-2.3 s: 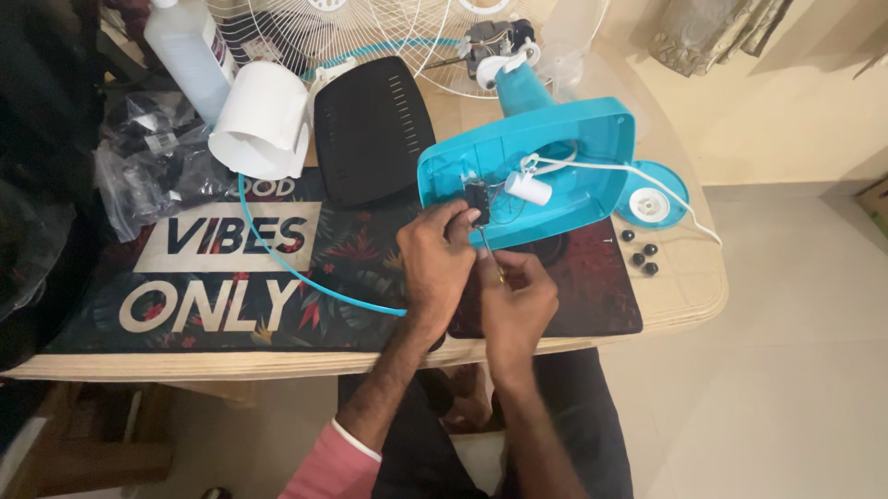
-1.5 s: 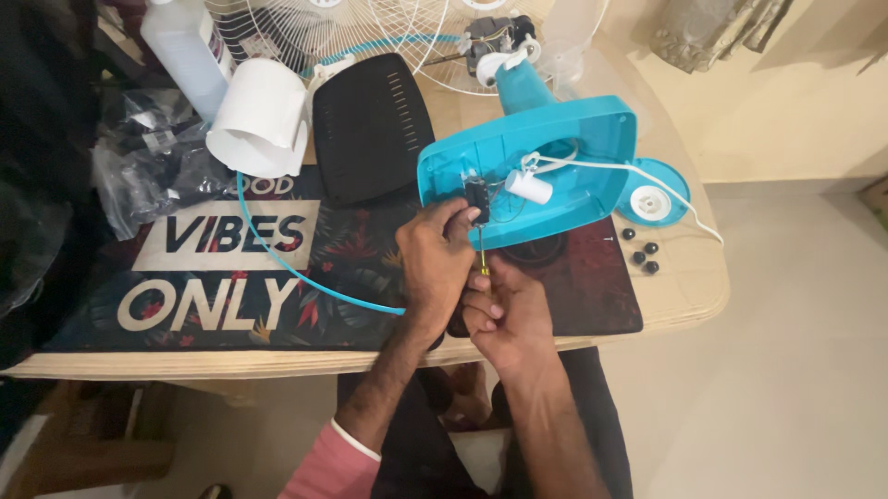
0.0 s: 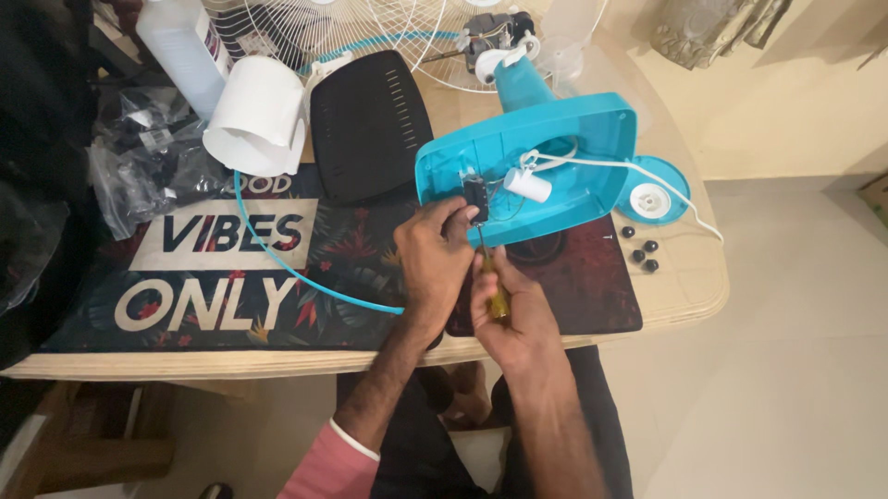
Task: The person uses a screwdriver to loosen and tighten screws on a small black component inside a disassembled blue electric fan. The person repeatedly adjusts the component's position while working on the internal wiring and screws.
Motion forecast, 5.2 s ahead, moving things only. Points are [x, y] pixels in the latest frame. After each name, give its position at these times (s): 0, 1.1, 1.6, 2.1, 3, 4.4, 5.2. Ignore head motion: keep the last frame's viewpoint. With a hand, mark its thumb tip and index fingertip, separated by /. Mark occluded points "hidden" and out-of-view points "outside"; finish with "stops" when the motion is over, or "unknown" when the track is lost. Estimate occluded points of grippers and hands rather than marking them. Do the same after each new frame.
yellow-handled screwdriver: [491, 274] [492, 263] [485, 266] [487, 264] [499, 263] [512, 227] [515, 229]
right hand: [499, 250]/[486, 250] [483, 257]/[494, 247] [485, 259]/[470, 263] [491, 262]/[479, 261] [497, 266]/[508, 247] [482, 220]/[483, 220] [482, 226]/[484, 233]

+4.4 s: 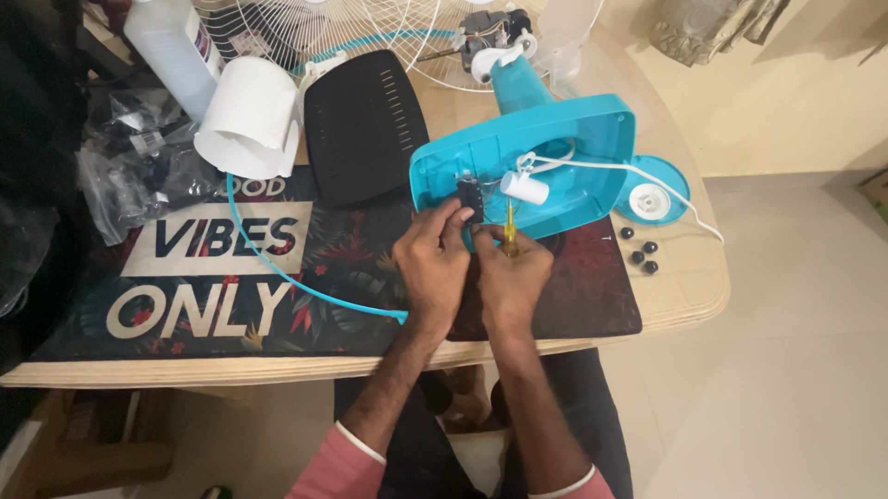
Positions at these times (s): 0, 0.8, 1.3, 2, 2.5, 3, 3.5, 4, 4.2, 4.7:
yellow-handled screwdriver: [509, 230] [513, 232] [513, 234] [515, 232] [553, 254] [580, 255] [594, 255] [638, 235] [632, 234] [668, 273]
black switch block with white buttons: [469, 200] [473, 200] [473, 199] [472, 199] [487, 211] [506, 234] stops
left hand: [459, 215]/[457, 202] [458, 215]/[460, 201] [462, 215]/[459, 202] [464, 214]/[460, 201] [490, 232]/[485, 226] [497, 266]/[501, 246] [500, 269]/[504, 247] [494, 265]/[501, 248] stops
right hand: [478, 224]/[480, 224] [479, 229]/[482, 237] [474, 234]/[480, 232] [483, 231]/[483, 234] [521, 258]/[516, 255] [545, 259]/[544, 259] [565, 259]/[566, 256] [613, 246]/[625, 243] [609, 247]/[624, 244] [626, 260]/[633, 259]

